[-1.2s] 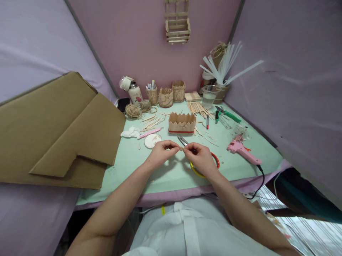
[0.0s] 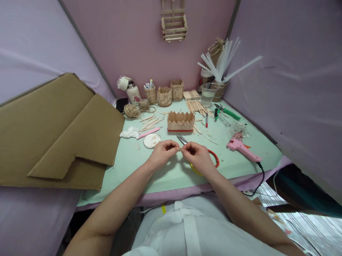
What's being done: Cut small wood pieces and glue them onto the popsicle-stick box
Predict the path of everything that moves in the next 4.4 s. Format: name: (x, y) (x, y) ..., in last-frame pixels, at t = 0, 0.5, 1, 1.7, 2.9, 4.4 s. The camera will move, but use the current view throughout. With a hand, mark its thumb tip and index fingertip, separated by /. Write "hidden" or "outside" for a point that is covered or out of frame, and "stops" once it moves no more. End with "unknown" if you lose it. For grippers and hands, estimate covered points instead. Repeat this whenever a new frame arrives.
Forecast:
pink hot glue gun: (242, 148) (242, 148) (242, 148) (242, 148) (242, 148) (227, 148)
small wood piece: (180, 149) (181, 149) (181, 149) hidden (180, 144) (171, 148)
left hand: (180, 149)/(180, 149) (181, 149)/(181, 150) (180, 149)/(181, 150) (176, 143)/(178, 139) (178, 144)/(178, 144) (172, 145)/(169, 146)
right hand: (183, 151)/(183, 152) (184, 151)/(184, 153) (184, 151)/(184, 153) (185, 149)/(187, 151) (197, 142)/(196, 148) (225, 155)/(211, 162)

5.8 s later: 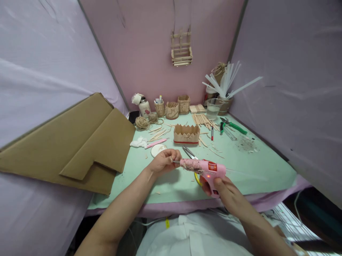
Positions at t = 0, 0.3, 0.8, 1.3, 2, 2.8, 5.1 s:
pink hot glue gun: (207, 171) (225, 163) (243, 160) (240, 151) stops
small wood piece: (173, 161) (173, 153) (176, 140) (177, 140) hidden hidden hidden
left hand: (176, 160)/(172, 160) (174, 146)/(173, 147) (177, 139)/(176, 140) (177, 139)/(178, 140) (176, 138)/(177, 138) (176, 130)/(176, 131) (172, 131)/(173, 132)
right hand: (214, 176)/(203, 186) (228, 168)/(221, 180) (242, 165)/(250, 165) (214, 143)/(216, 129) (189, 138)/(195, 117) (187, 132)/(194, 119) (187, 134)/(195, 121)

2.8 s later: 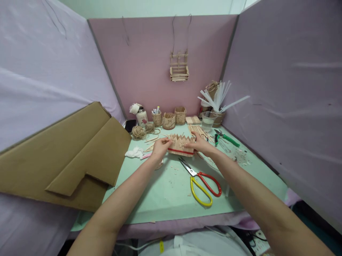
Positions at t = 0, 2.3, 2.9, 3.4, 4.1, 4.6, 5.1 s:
left hand: (174, 141)/(173, 142) (170, 142)/(170, 143) (170, 141)/(170, 143) (174, 142)/(174, 137) (175, 143)/(176, 140) (175, 143)/(175, 139) (160, 135)/(162, 136)

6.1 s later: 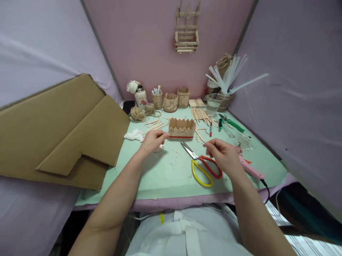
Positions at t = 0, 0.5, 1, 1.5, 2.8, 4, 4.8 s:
left hand: (168, 135)/(168, 139) (153, 137)/(155, 136) (154, 140)/(158, 139) (156, 143)/(160, 145) (156, 142)/(159, 144) (171, 138)/(171, 137) (180, 142)/(178, 141)
right hand: (206, 143)/(205, 148) (197, 160)/(196, 162) (191, 165)/(191, 167) (189, 167)/(189, 169) (167, 142)/(167, 143) (177, 141)/(178, 143) (180, 142)/(180, 143)

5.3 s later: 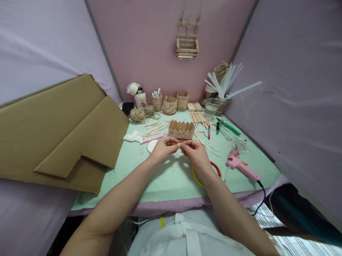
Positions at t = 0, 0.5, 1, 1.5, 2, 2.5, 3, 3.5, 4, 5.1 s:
pink hot glue gun: (240, 166) (240, 166) (240, 166) (240, 166) (240, 166) (240, 166) (240, 166) (240, 166) (240, 166) (239, 152)
small wood piece: (181, 144) (179, 149) (179, 150) (178, 151) (177, 150) (181, 147) (181, 148) (181, 148) hidden hidden
left hand: (183, 145)/(179, 144) (158, 136)/(158, 136) (154, 148)/(157, 149) (160, 145)/(162, 148) (175, 150)/(176, 148) (180, 145)/(177, 141) (183, 146)/(178, 142) (179, 146)/(178, 145) stops
right hand: (182, 144)/(181, 145) (180, 145)/(180, 147) (180, 146)/(180, 148) (179, 148)/(179, 150) (178, 149)/(178, 151) (182, 145)/(182, 148) (183, 146)/(182, 148) (183, 147)/(182, 150) (185, 160)/(183, 165) (236, 156)/(234, 156)

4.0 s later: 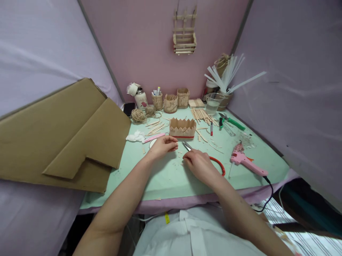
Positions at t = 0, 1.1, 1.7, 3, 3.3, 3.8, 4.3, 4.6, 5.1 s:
pink hot glue gun: (245, 161) (244, 147) (213, 154) (211, 154) (211, 154) (211, 154) (241, 151) (240, 153) (244, 157)
right hand: (187, 158)/(185, 163) (240, 151)/(238, 151) (216, 158)/(204, 159) (215, 158)/(203, 162) (215, 158)/(203, 162) (214, 158)/(204, 164) (238, 155)/(244, 155) (229, 155)/(231, 152) (185, 162)/(183, 166)

